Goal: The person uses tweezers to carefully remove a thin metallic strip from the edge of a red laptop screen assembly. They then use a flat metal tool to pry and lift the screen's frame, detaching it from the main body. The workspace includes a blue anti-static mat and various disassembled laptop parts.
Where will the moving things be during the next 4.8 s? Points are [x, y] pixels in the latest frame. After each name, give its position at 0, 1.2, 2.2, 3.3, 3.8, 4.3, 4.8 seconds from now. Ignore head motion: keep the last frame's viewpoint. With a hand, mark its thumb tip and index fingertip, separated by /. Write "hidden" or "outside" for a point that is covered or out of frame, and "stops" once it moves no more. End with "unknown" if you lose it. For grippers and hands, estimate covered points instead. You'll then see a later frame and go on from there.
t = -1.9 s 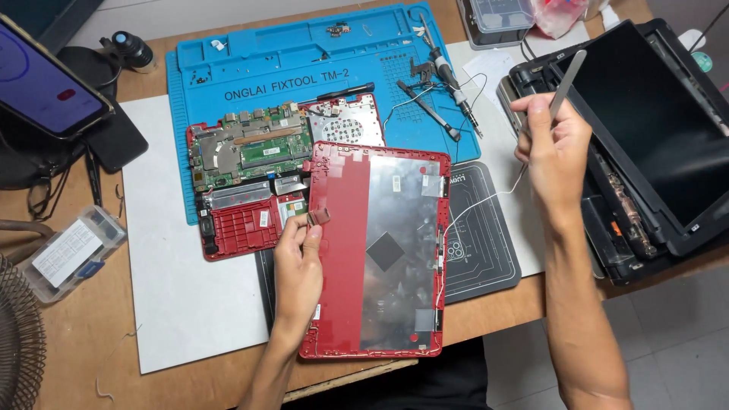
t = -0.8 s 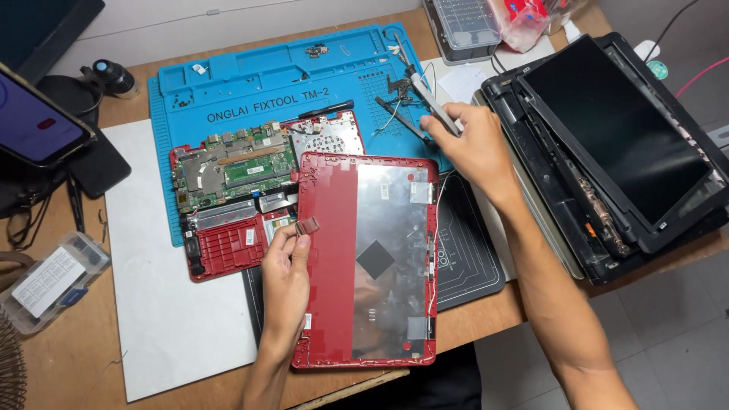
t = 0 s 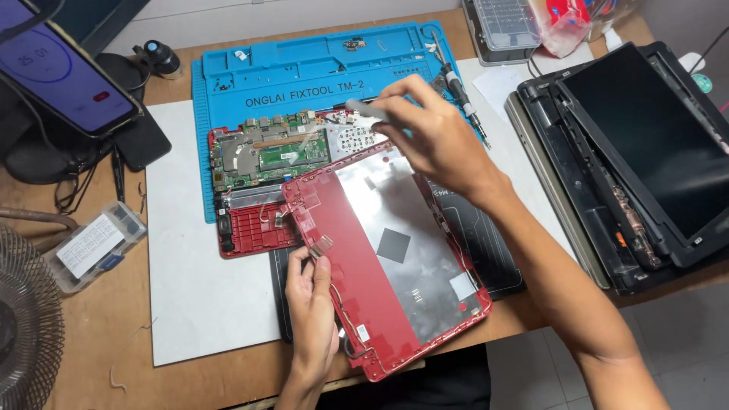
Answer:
red laptop screen cover: [385, 257] [391, 213] [396, 224] [390, 234] [385, 232] [383, 226] [383, 225]
metal tweezers: [382, 115] [368, 134] [373, 142] [391, 100] [418, 128] [416, 132] [408, 146]
thin white antenna wire: [313, 137] [209, 180] [246, 163] [176, 242] [179, 235] stops
left hand: [321, 259]/[321, 252] [385, 282]/[388, 286] [222, 161]/[205, 146] [318, 201]/[326, 170] [326, 185]/[336, 172] [323, 183]/[340, 173] [327, 183]/[342, 176]
right hand: [379, 126]/[375, 110] [369, 156]/[370, 133] [369, 165]/[375, 158] [405, 116]/[396, 118] [408, 133]/[417, 120] [407, 135]/[413, 126] [397, 150]/[400, 145]

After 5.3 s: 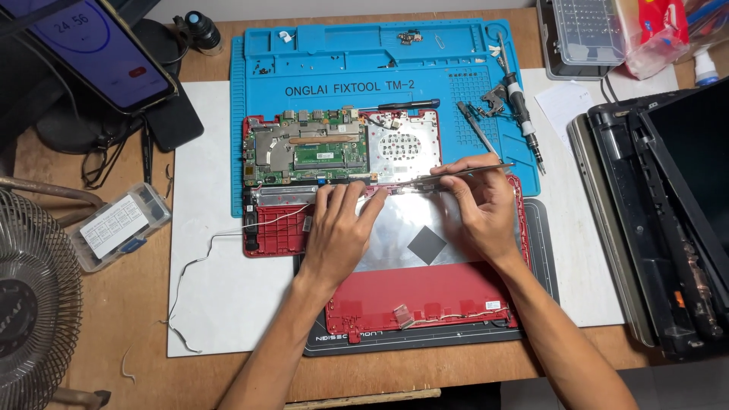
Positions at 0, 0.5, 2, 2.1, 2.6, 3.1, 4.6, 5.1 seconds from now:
metal tweezers: [453, 175] [456, 174] [472, 160] [474, 160] [466, 166] [464, 166] [444, 178] [442, 183]
thin white antenna wire: [210, 245] [211, 246] [210, 250] [210, 249] [211, 253] [213, 257] [218, 263] [218, 265]
left hand: [368, 202]/[383, 194] [368, 208]/[384, 195] [349, 206]/[360, 194] [349, 206]/[360, 195] [347, 197]/[353, 198] [353, 199]/[368, 195] stops
right hand: [448, 176]/[450, 171] [448, 175]/[450, 170] [453, 167]/[460, 151] [452, 169]/[458, 152] [448, 173]/[451, 159] [446, 174]/[448, 160] [433, 184]/[438, 174] [430, 188]/[431, 179]

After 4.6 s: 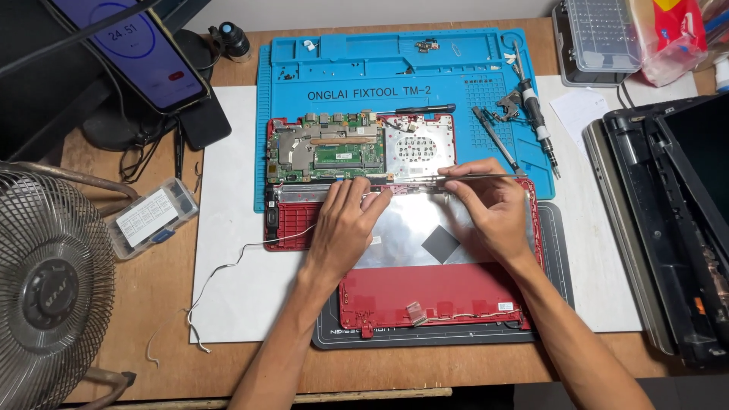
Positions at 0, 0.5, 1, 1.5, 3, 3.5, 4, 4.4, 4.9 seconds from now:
metal tweezers: [459, 177] [457, 181] [457, 181] [472, 177] [501, 165] [480, 166] [444, 182] [436, 193] [414, 200]
left hand: [376, 196]/[388, 194] [373, 194]/[385, 192] [362, 188]/[375, 188] [360, 192]/[373, 194] [360, 190]/[376, 193] stops
right hand: [448, 182]/[453, 172] [445, 186]/[446, 178] [445, 186]/[447, 177] [452, 180]/[455, 174] [485, 168]/[482, 163] [479, 176]/[463, 172] [443, 186]/[437, 186] [440, 198]/[428, 187] [431, 204]/[412, 190]

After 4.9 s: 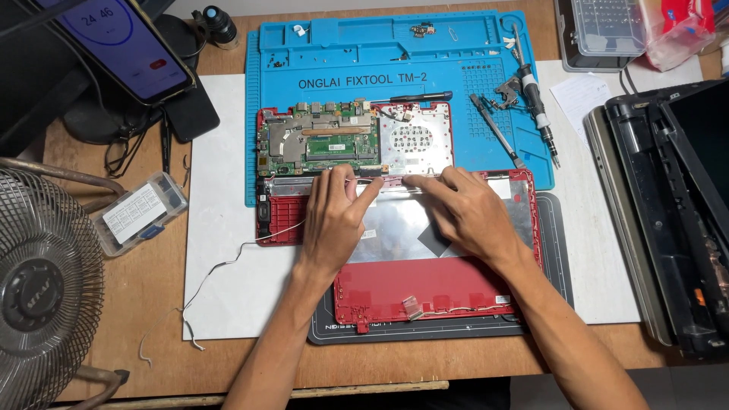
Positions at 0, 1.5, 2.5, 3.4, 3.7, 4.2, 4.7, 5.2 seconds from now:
metal tweezers: [410, 192] [400, 196] [440, 163] [485, 171] [477, 165] [483, 198] [496, 202] [505, 241]
thin white antenna wire: [239, 251] [240, 259] [239, 259] [238, 261] [231, 261] [226, 266] [225, 267] [232, 276]
left hand: [357, 184]/[376, 185] [366, 189]/[371, 188] [355, 188]/[361, 184] [379, 191]/[386, 184] [385, 197]/[388, 184] [384, 200]/[386, 181] [373, 190]/[361, 173] [365, 191]/[366, 182]
right hand: [428, 197]/[409, 182] [418, 197]/[399, 181] [451, 179]/[439, 160] [457, 171]/[463, 161] [454, 170]/[459, 161] [452, 191]/[465, 183] [467, 192]/[479, 186] [472, 240]/[490, 227]

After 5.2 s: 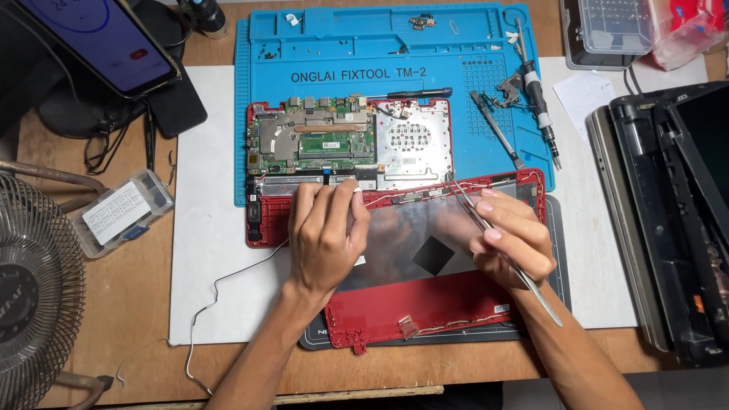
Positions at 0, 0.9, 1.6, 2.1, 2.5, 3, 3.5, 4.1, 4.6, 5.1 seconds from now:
metal tweezers: [505, 251] [499, 257] [498, 255] [487, 245] [486, 232] [460, 200] [457, 204] [494, 184] [439, 151] [420, 188]
thin white antenna wire: [216, 285] [215, 285] [214, 286] [216, 286] [214, 288] [216, 286] [213, 293] [211, 304] [217, 295] [215, 297]
left hand: [358, 195]/[360, 185] [338, 201]/[356, 189] [336, 201]/[356, 190] [342, 199]/[359, 187] [343, 200]/[360, 187] [344, 199]/[360, 186] [341, 198]/[355, 189] [313, 199]/[319, 189] [332, 197]/[335, 193] [327, 207]/[330, 203]
right hand: [470, 249]/[490, 235] [466, 256]/[483, 243] [463, 250]/[479, 240] [452, 235]/[461, 225] [449, 219]/[458, 216] [441, 202]/[454, 194] [435, 199]/[444, 197] [465, 172]/[463, 171] [416, 167]/[418, 147] [398, 199]/[401, 186]

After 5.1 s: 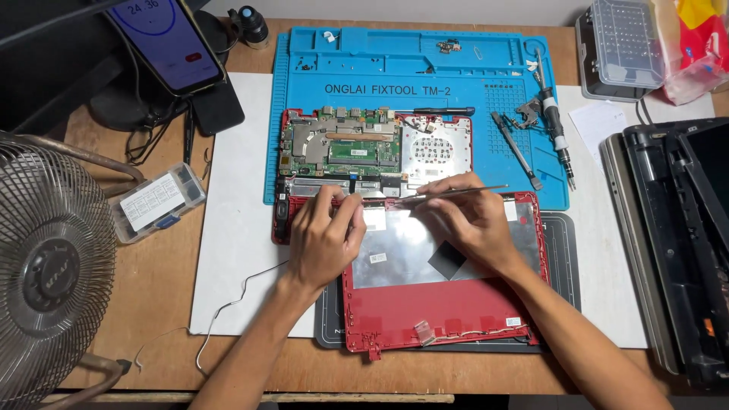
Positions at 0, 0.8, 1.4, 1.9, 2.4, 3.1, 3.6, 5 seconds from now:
metal tweezers: [447, 194] [453, 241] [386, 235] [384, 236] [383, 237] [382, 237] [383, 237] [401, 199]
thin white antenna wire: [245, 284] [242, 288] [242, 288] [244, 289] [245, 292] [251, 309] [249, 305] [243, 294]
left hand: [355, 207]/[358, 204] [330, 212]/[340, 207] [351, 214]/[351, 209] [355, 213]/[354, 217] [354, 214]/[347, 213] [356, 215]/[351, 224] [357, 215]/[353, 216] [358, 214]/[347, 204]
right hand: [424, 203]/[428, 190] [435, 218]/[429, 212] [394, 237]/[380, 214] [391, 239]/[379, 215] [391, 237]/[378, 215] [390, 237]/[376, 215] [391, 236]/[379, 214] [412, 208]/[418, 198]

